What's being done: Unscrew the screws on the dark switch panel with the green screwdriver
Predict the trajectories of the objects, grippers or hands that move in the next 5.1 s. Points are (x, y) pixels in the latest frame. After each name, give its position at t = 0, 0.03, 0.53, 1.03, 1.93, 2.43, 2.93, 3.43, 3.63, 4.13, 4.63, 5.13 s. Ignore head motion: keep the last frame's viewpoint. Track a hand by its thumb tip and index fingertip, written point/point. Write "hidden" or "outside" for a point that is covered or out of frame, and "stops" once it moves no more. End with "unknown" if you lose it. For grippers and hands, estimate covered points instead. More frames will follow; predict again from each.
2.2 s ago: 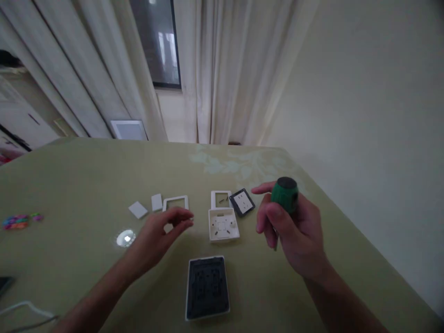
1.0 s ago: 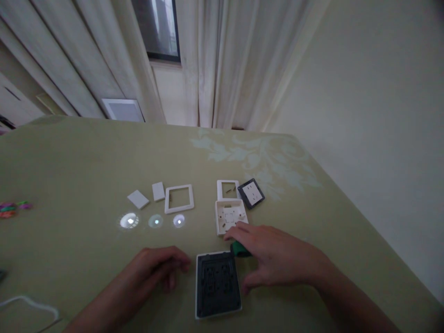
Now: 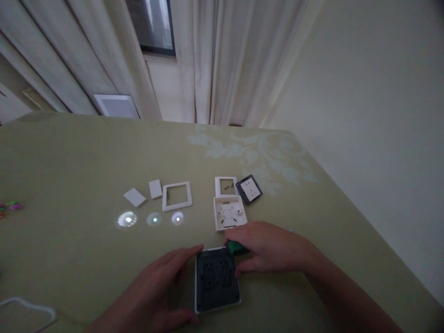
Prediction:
green screwdriver: (237, 248) (237, 248) (237, 248) (238, 245) (238, 245) (238, 245) (237, 245) (239, 246) (239, 247) (243, 247) (273, 244) (250, 233)
small metal screw: hidden hidden hidden (152, 231) (185, 267) hidden hidden hidden hidden hidden (202, 277) (202, 277)
left hand: (187, 313)/(201, 252) (188, 314)/(202, 252) (190, 314)/(200, 251) (168, 235)/(162, 224) (191, 267)/(198, 261) (195, 269)/(202, 271) (195, 272)/(206, 276) (195, 283)/(206, 284) (189, 278)/(204, 288) (195, 278)/(200, 287) (200, 302)/(213, 251) (198, 307)/(210, 252)
right hand: (237, 272)/(231, 255) (237, 272)/(231, 255) (237, 273)/(233, 254) (235, 272)/(232, 253) (232, 272)/(232, 251) (233, 275)/(231, 250) (232, 274)/(232, 249) (233, 277)/(233, 252) (234, 276)/(234, 251) (236, 276)/(238, 250) (286, 252)/(253, 231) (263, 239)/(240, 226)

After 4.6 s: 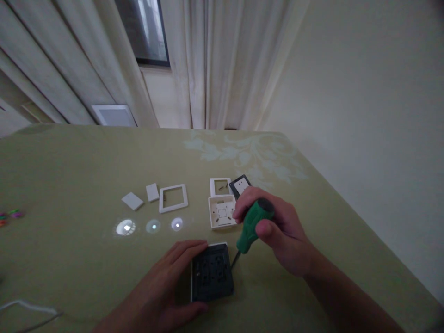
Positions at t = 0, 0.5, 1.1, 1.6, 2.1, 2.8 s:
green screwdriver: (252, 228) (234, 220) (236, 220) (229, 225) (224, 227) (223, 228)
right hand: (258, 229)/(238, 220) (242, 223)/(227, 217) (247, 220)/(230, 213) (236, 231)/(224, 221) (231, 234)/(220, 223) (228, 235)/(219, 225)

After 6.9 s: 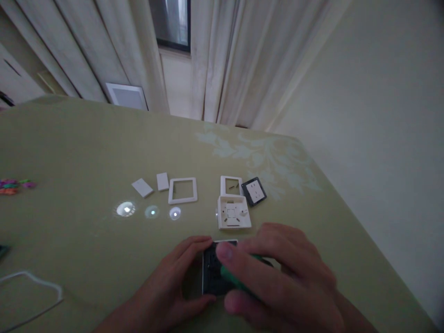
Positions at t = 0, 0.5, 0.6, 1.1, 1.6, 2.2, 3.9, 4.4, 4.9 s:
green screwdriver: (237, 275) (232, 279) (246, 269) (234, 271) (237, 284) (239, 291) (234, 269) (238, 266) (235, 278)
right hand: (240, 304)/(220, 252) (243, 318)/(215, 262) (237, 311)/(215, 267) (247, 309)/(218, 253) (228, 306)/(220, 256) (229, 307)/(226, 265) (229, 321)/(218, 291) (237, 310)/(216, 283) (230, 328)/(224, 263)

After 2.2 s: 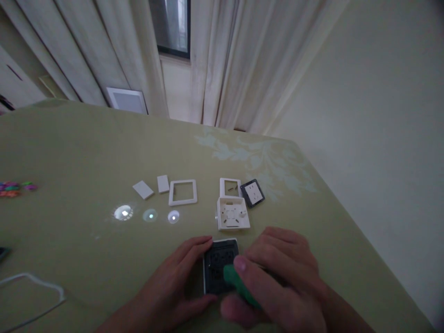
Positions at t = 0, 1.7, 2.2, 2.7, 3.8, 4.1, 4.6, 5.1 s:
green screwdriver: (239, 282) (234, 263) (237, 259) (235, 269) (361, 251) (358, 248) (372, 245) (373, 248)
dark switch panel in white box: (221, 266) hidden (216, 261) hidden (245, 281) stops
right hand: (230, 298)/(226, 259) (230, 310)/(220, 282) (237, 300)/(218, 274) (231, 314)/(225, 256) (344, 267)/(381, 218) (341, 264)/(374, 214) (347, 259)/(397, 211) (346, 268)/(390, 216)

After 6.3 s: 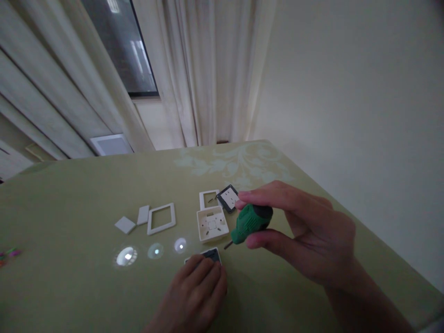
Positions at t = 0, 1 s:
green screwdriver: (248, 223) (204, 231)
dark switch panel in white box: (210, 263) (191, 276)
left hand: (221, 279)/(227, 274) (183, 293)/(188, 251)
right hand: (244, 247)/(243, 198) (202, 253)/(196, 214)

